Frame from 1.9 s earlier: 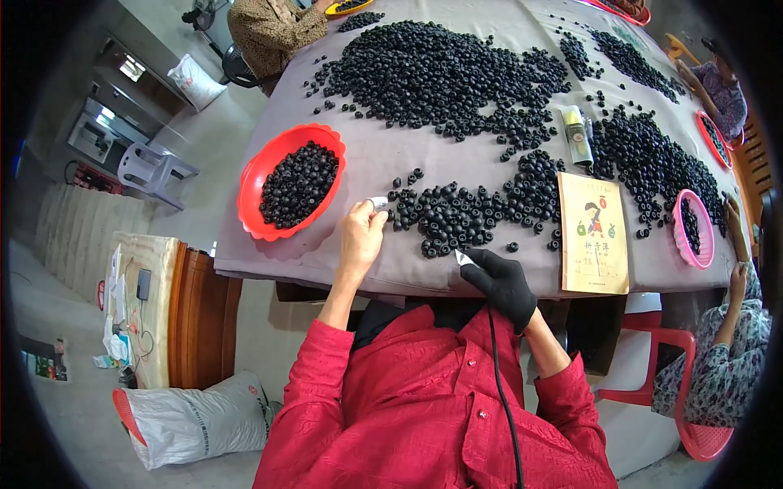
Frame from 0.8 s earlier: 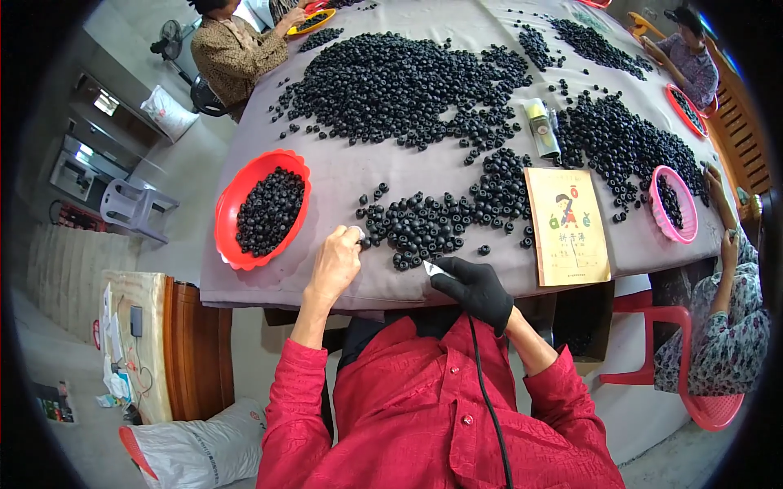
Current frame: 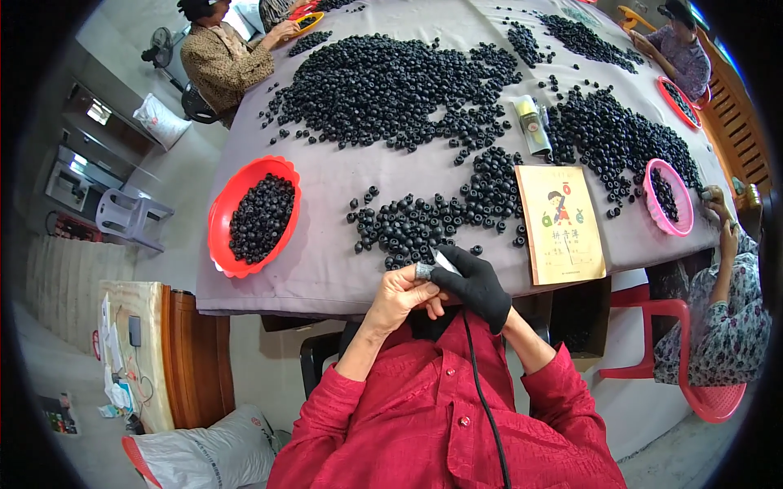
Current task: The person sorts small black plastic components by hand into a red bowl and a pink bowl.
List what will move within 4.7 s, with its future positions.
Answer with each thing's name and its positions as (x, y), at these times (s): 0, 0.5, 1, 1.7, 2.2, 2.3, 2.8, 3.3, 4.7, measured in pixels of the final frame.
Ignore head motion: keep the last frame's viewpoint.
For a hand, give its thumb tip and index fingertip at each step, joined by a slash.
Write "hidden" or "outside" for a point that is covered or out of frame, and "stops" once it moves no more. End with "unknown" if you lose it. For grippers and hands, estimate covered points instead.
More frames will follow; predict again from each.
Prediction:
small pointed metal blade: (442, 260) (428, 271) stops
black plastic bead: (389, 256) (414, 263) (414, 264) (415, 268) (413, 270) (415, 269) (414, 269) hidden hidden
black plastic bead: (358, 248) (358, 248) (358, 248) (358, 248) (358, 248) (358, 248) (358, 248) (358, 248) (415, 267)
left hand: (436, 283)/(442, 282) (412, 267)/(416, 258) (415, 268)/(420, 258) (417, 272)/(423, 262) (419, 275)/(424, 264) (419, 274)/(424, 262) (418, 274)/(423, 262) (260, 210)/(253, 207) (419, 272)/(419, 262)
right hand: (436, 274)/(436, 255) (435, 282)/(427, 261) (431, 284)/(424, 264) stops

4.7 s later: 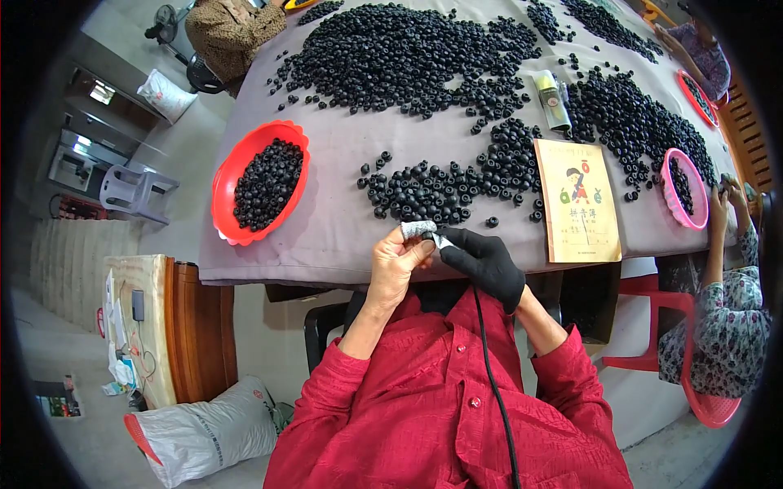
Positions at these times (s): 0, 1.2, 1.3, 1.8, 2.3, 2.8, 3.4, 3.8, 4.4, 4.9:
left hand: (431, 242)/(431, 231) (425, 246)/(427, 234) (425, 247)/(427, 235) (425, 246)/(428, 234) (428, 247)/(430, 233) (429, 248)/(433, 236) (285, 194)/(286, 181) (369, 217)/(363, 208) (382, 225)/(381, 214) (441, 257)/(447, 254)
right hand: (447, 252)/(437, 238) (442, 262)/(432, 243) (442, 261)/(433, 242) (442, 260)/(432, 243) (442, 257)/(433, 241) (446, 259)/(437, 246) (444, 256)/(441, 240) (444, 258)/(439, 240) (441, 259)/(438, 242) (449, 248)/(449, 227)

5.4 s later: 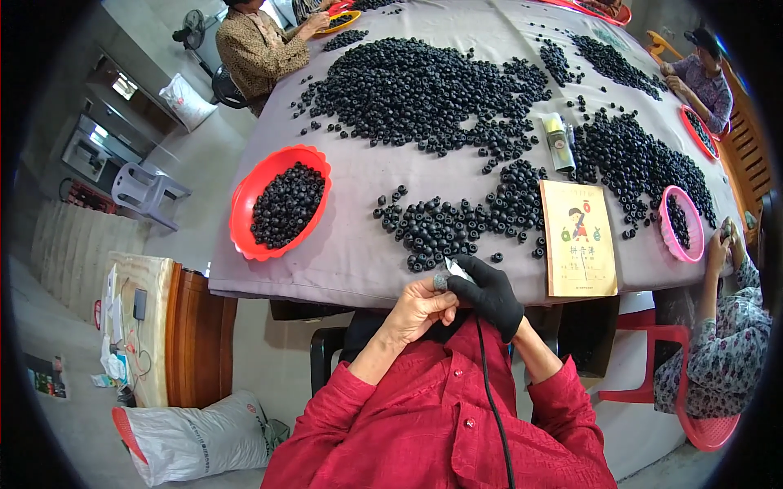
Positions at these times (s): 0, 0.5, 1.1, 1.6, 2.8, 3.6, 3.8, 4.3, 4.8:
small pointed metal blade: (455, 268) (443, 282) (443, 281) (442, 281) (440, 279) (437, 283) (438, 281) (441, 279) (445, 271)
black plastic bead: (415, 260) (430, 268) (430, 273) (430, 273) (430, 275) (427, 277) (428, 275) (428, 276) (426, 266)
left hand: (452, 295)/(457, 287) (428, 272)/(433, 264) (432, 275)/(437, 266) (432, 277)/(438, 266) (433, 278)/(439, 269) (428, 279)/(435, 271) (428, 277)/(435, 270) (431, 276)/(439, 268) (418, 266)/(424, 256)
right hand: (453, 282)/(454, 262) (448, 292)/(440, 275) (446, 294)/(439, 274) (446, 293)/(439, 274) (446, 288)/(439, 277) (443, 290)/(437, 283) (444, 289)/(436, 281) (446, 288)/(441, 276) (449, 281)/(446, 271)

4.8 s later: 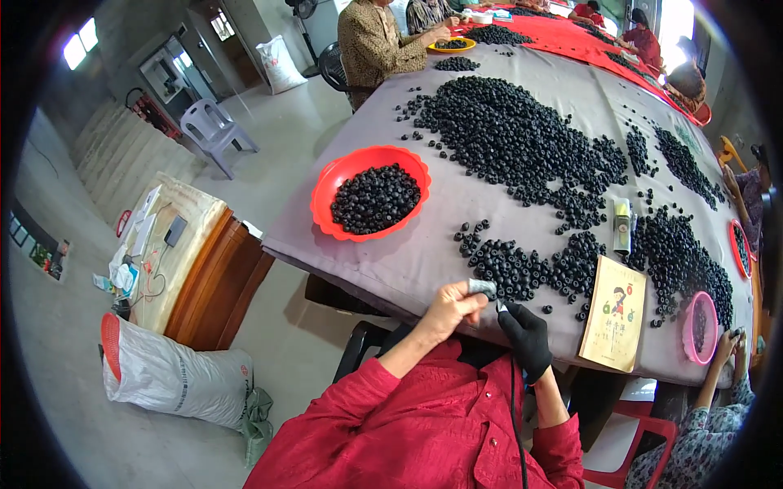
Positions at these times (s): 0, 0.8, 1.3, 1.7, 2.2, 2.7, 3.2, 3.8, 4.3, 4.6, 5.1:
small pointed metal blade: (500, 307) (496, 310) (504, 306) (506, 303) (520, 303) (510, 313) (508, 313) (507, 313) stops
black plastic bead: (459, 237) (458, 236) (473, 250) (499, 300) (510, 298) (506, 301) (504, 302) (504, 304) (503, 306) stops
left hand: (481, 295)/(489, 288) (454, 245)/(458, 230) (472, 259)/(474, 249) (498, 303)/(500, 295) (502, 301)/(510, 291) (501, 303)/(506, 298) stops
right hand: (502, 316)/(501, 307) (498, 320)/(497, 308) (505, 315)/(503, 305) (506, 312)/(503, 301) (518, 315)/(517, 300) (510, 323)/(507, 306) (509, 324)/(509, 305) (511, 324)/(506, 308) stops

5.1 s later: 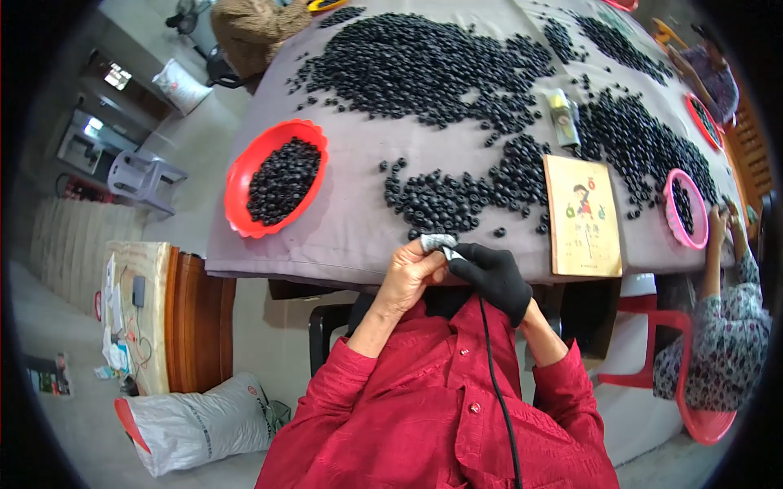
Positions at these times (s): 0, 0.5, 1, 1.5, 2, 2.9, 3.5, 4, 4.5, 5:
small pointed metal blade: (450, 254) (458, 246) (457, 246) (460, 247) (463, 244) (455, 250) (450, 258) stops
black plastic bead: (383, 166) (383, 166) (383, 166) (395, 174) (451, 239) (444, 241) (440, 246) stops
left hand: (444, 251)/(451, 243) (294, 186)/(293, 180) (380, 180)/(378, 173) (397, 179)/(396, 171) (452, 246)/(455, 235) (446, 248)/(448, 233) (442, 251)/(444, 237) stops
right hand: (457, 265)/(452, 250) (464, 257)/(460, 243) (462, 258)/(459, 242) (463, 260)/(460, 243) (463, 257)/(461, 230) (460, 262)/(454, 241) (454, 270)/(448, 246) stops

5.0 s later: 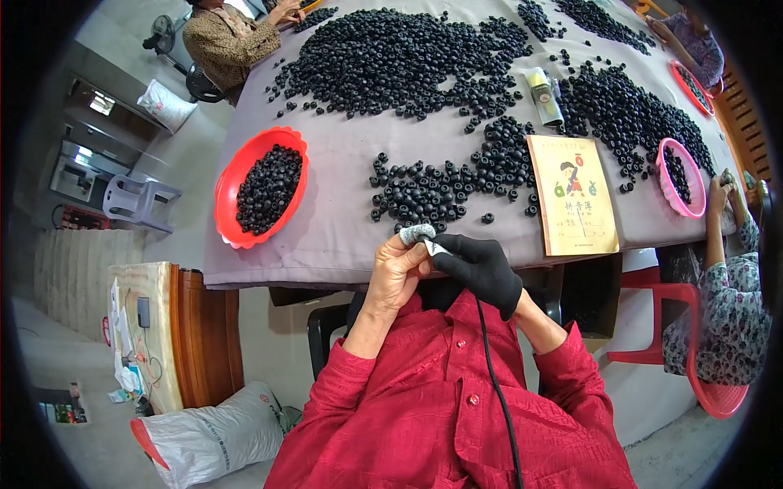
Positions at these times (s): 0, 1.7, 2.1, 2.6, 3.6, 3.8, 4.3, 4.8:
small pointed metal blade: (433, 248) (432, 250) (433, 248) (433, 247) (430, 248) (432, 248) (434, 245) (443, 233)
right hand: (441, 259)/(430, 243) (438, 262)/(433, 245) (439, 259)/(433, 245) (439, 258)/(433, 247) (439, 256)/(433, 247) (439, 256)/(433, 246) (441, 255)/(441, 244) (448, 244)/(447, 232)

